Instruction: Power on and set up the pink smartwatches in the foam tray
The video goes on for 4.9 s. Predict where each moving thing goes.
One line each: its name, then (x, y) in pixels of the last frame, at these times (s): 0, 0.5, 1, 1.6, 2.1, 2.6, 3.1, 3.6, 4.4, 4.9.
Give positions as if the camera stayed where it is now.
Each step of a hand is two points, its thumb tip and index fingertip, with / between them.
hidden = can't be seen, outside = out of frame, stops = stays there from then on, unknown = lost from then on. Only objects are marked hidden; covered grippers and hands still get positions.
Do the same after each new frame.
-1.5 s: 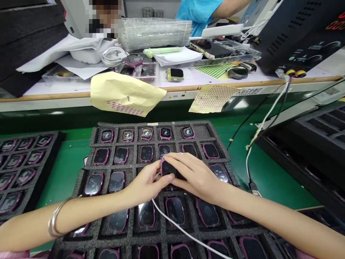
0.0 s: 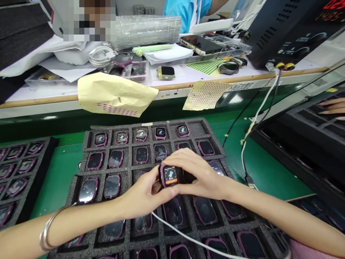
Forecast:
black charging dock with white cable: (161, 177) (166, 173) (168, 174) (157, 178) (158, 179) (165, 174) (167, 174) (155, 174) stops
pink smartwatch: (170, 176) (197, 128) stops
pink smartwatch: (206, 147) (206, 147) (189, 169) (163, 175) (165, 179) (185, 168) (194, 157) (202, 148) stops
pink smartwatch: (184, 147) (184, 147) (184, 147) (184, 147) (184, 147) (184, 147) (184, 150) (162, 171) (161, 174) (163, 172)
left hand: (176, 189)/(176, 172) (176, 191)/(174, 172) (180, 203)/(177, 180) (170, 181)/(175, 168) (170, 182)/(176, 171) (179, 200)/(177, 174) (174, 192)/(172, 179) (173, 181)/(171, 174) (169, 179)/(170, 176) (172, 180)/(170, 178)
right hand: (172, 188)/(165, 163) (209, 144)/(204, 136) (189, 176)/(184, 154) (163, 185)/(156, 165) (163, 189)/(159, 166) (184, 177)/(180, 153) (187, 158)/(183, 145) (165, 180)/(159, 163) stops

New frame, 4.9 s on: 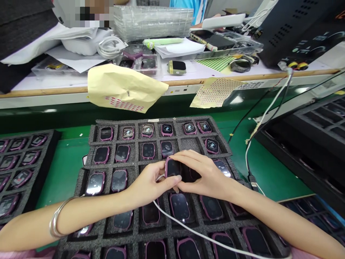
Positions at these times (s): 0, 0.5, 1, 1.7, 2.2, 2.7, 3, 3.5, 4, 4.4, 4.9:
black charging dock with white cable: (165, 172) (164, 174) (165, 175) (166, 177) (166, 176) (165, 176) (164, 177) (167, 191) (170, 191) (168, 187) (170, 179)
pink smartwatch: (174, 168) (172, 172) (174, 173) (174, 174) (175, 174) (173, 173) (172, 175) (176, 193) (181, 195) (177, 191) (178, 180)
left hand: (182, 177)/(179, 175) (179, 177)/(179, 175) (180, 178)/(179, 180) (174, 169)/(179, 188) (180, 181)/(181, 182) (179, 184)/(177, 183) (180, 182)/(175, 183) (178, 199)/(175, 210) (181, 199)/(179, 213) (181, 192)/(180, 204) (186, 190)/(186, 176)
right hand: (176, 177)/(168, 160) (173, 180)/(166, 160) (174, 184)/(169, 159) (181, 172)/(168, 159) (177, 192)/(168, 160) (174, 182)/(168, 159) (172, 186)/(167, 161) (190, 203)/(172, 182) (190, 209)/(175, 184) (186, 197)/(174, 179) (175, 189)/(171, 168)

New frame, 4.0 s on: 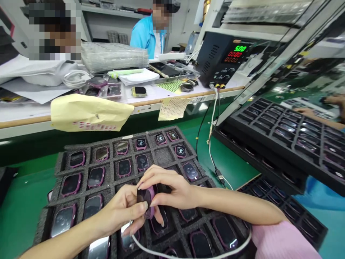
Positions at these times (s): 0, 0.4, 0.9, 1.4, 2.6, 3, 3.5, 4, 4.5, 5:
black charging dock with white cable: (140, 200) (139, 197) (143, 188) (149, 187) (125, 192) (125, 181) (121, 181) (108, 198) (115, 189) (124, 188)
pink smartwatch: (146, 199) (144, 196) (148, 187) (199, 150) hidden hidden hidden hidden hidden hidden
pink smartwatch: (142, 162) (142, 162) (142, 162) (142, 162) (137, 184) (139, 172) (141, 173) (140, 192) (141, 213) (141, 226)
left hand: (149, 204)/(151, 219) (148, 197)/(151, 210) (155, 194)/(158, 182) (159, 201)/(158, 191) (142, 196)/(141, 187) (135, 193)/(138, 183) (137, 196)/(133, 179) (128, 204)/(116, 195) (133, 234)/(123, 186) (135, 249)/(136, 188)
right hand: (153, 209)/(141, 191) (151, 200)/(141, 187) (146, 197)/(141, 178) (190, 150)/(190, 147) (136, 198)/(127, 180) (131, 185)/(131, 171) (133, 187)/(135, 169) (132, 211)/(122, 187) (135, 256)/(118, 208) outside/(117, 217)

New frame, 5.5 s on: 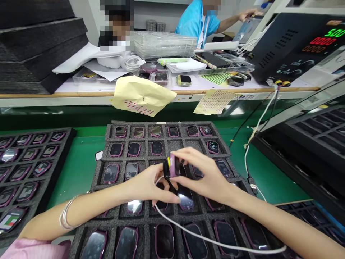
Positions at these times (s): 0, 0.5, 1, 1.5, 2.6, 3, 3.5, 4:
black charging dock with white cable: (166, 169) (164, 172) (161, 175) (161, 175) (163, 169) (150, 172) (144, 175) (138, 181)
pink smartwatch: (174, 165) (170, 171) (167, 173) (168, 174) (173, 165) (173, 146) (172, 146) (170, 145)
pink smartwatch: (157, 147) (157, 147) (157, 147) (157, 147) (157, 147) (157, 147) (154, 146) (143, 177)
left hand: (181, 203)/(177, 179) (178, 191)/(178, 176) (175, 179)/(175, 179) (176, 180)/(174, 178) (179, 180)/(175, 177) (162, 185)/(161, 180) (151, 195)/(154, 183) (150, 181)/(153, 179)
right hand: (176, 173)/(170, 154) (174, 179)/(165, 162) (169, 180)/(162, 169) (169, 183)/(162, 164) (172, 172)/(168, 157) (170, 153)/(168, 140) (150, 155)/(151, 142) (144, 185)/(139, 168)

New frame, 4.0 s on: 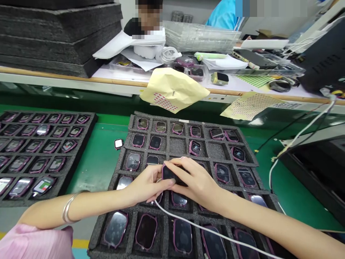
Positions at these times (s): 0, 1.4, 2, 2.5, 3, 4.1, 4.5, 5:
black charging dock with white cable: (163, 176) (163, 179) (164, 171) (154, 174) (146, 175) (148, 179) (147, 168) (129, 177)
pink smartwatch: (170, 173) (170, 179) (175, 166) (175, 152) (175, 143) stops
pink smartwatch: (155, 142) (155, 142) (155, 142) (155, 141) (152, 171) (153, 177) (158, 146) (153, 144)
left hand: (178, 178)/(177, 176) (176, 185)/(174, 183) (179, 189)/(176, 178) (163, 194)/(160, 186) (160, 188)/(157, 178) (161, 181)/(159, 180) (156, 183)/(157, 174) (137, 191)/(139, 183)
right hand: (169, 181)/(165, 164) (169, 188)/(166, 166) (173, 174)/(170, 154) (157, 148)/(160, 140) (158, 180)/(151, 165) (153, 187)/(152, 167) (156, 155)/(158, 142) (133, 144)/(139, 137)

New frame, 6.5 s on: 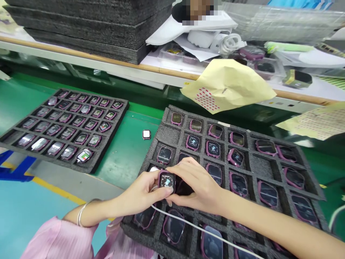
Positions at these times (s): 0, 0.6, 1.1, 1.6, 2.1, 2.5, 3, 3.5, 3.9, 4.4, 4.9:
black charging dock with white cable: (160, 183) (160, 184) (161, 184) (168, 181) (168, 181) (169, 189) (157, 189) (159, 184) (157, 191) (158, 194) (165, 194)
pink smartwatch: (167, 181) (167, 183) (168, 184) (175, 158) (171, 135) stops
pink smartwatch: (164, 155) (164, 155) (164, 155) (164, 155) (164, 155) (166, 153) (165, 185) (167, 186) (164, 189) (165, 193) (169, 174)
left hand: (174, 187)/(171, 188) (173, 189)/(171, 188) (173, 191)/(171, 189) (178, 205)/(175, 186) (177, 203)/(175, 185) (177, 220)/(175, 202) (175, 205)/(171, 189) (175, 198)/(175, 188) (173, 195)/(171, 195) (173, 199)/(173, 198) (178, 215)/(175, 195)
right hand: (168, 193)/(165, 171) (168, 192)/(166, 174) (168, 192)/(166, 175) (174, 162)/(175, 148) (167, 160)/(167, 151) (161, 160)/(165, 148) (167, 195)/(161, 176) (170, 194)/(160, 178) (163, 201)/(158, 180) (164, 204)/(159, 180) (164, 181)/(163, 163)

